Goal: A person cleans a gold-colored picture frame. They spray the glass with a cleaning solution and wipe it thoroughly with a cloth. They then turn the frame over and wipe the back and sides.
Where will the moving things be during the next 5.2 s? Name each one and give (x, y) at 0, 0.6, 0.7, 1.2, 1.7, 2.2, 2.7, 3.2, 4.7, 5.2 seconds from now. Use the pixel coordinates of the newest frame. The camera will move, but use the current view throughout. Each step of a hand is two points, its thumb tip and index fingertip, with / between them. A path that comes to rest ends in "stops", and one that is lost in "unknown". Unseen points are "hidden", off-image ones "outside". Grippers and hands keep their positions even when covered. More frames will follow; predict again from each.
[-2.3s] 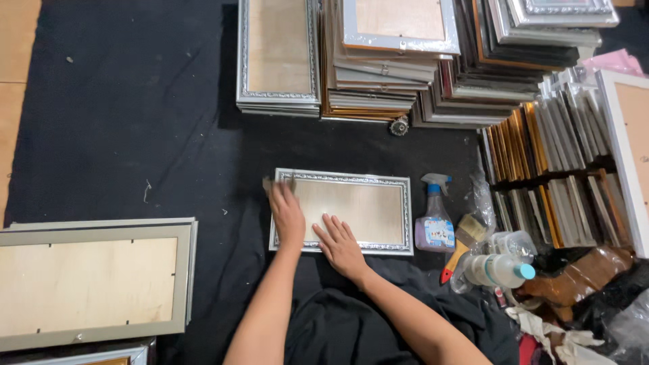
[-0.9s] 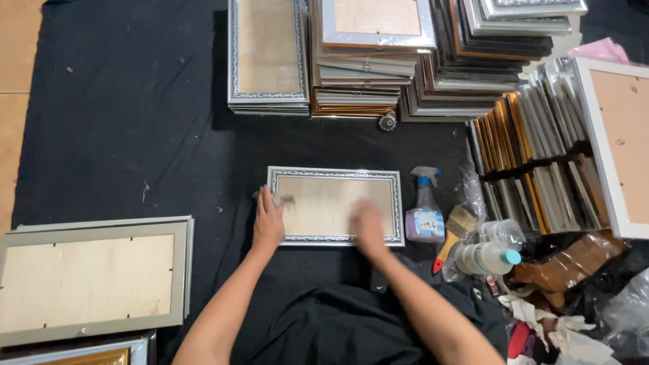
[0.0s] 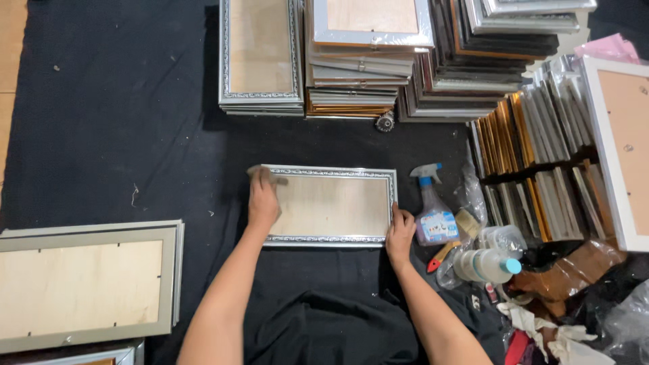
small gray-brown wiping cloth: (266, 177) (280, 210) (280, 193) (289, 193) (293, 164) (315, 210) (321, 171) (330, 170) (333, 163) (352, 182)
left hand: (275, 183)/(266, 168) (277, 225)/(279, 210) (283, 201)/(279, 183) (291, 211)/(296, 199) (295, 165)/(290, 151) (310, 221)/(318, 205) (321, 185)/(327, 173) (322, 181)/(334, 164) (335, 177)/(342, 163) (358, 194)/(368, 186)

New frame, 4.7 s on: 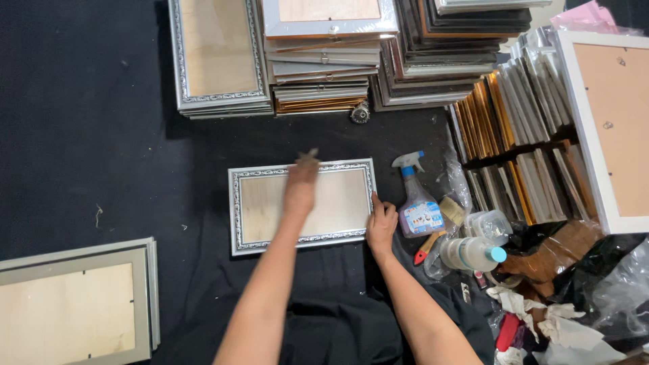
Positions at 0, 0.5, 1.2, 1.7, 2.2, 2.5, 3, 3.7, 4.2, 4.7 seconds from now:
small gray-brown wiping cloth: (307, 162) (330, 180) (318, 153) (354, 192) (361, 200) (364, 161) (371, 199) (347, 220) (291, 222) (348, 217)
left hand: (311, 176)/(317, 161) (336, 192)/(346, 183) (331, 164)/(329, 148) (359, 212)/(366, 197) (372, 216)/(381, 202) (374, 184)/(376, 163) (380, 224)/(384, 207) (351, 246)/(359, 238) (295, 248)/(306, 237) (352, 244)/(361, 233)
right hand: (375, 211)/(372, 194) (375, 211)/(373, 193) (375, 208)/(372, 191) (375, 209)/(372, 192) (377, 208)/(372, 192) (380, 210)/(372, 195) (388, 200)/(380, 194) (371, 196)/(371, 185) stops

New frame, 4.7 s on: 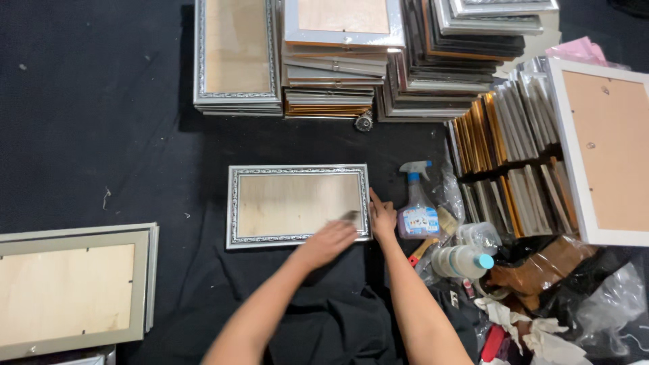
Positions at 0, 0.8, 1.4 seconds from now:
small gray-brown wiping cloth: (347, 219) (228, 200) (236, 192)
left hand: (348, 245)/(358, 236) (238, 200)/(236, 183) (245, 190)/(244, 176)

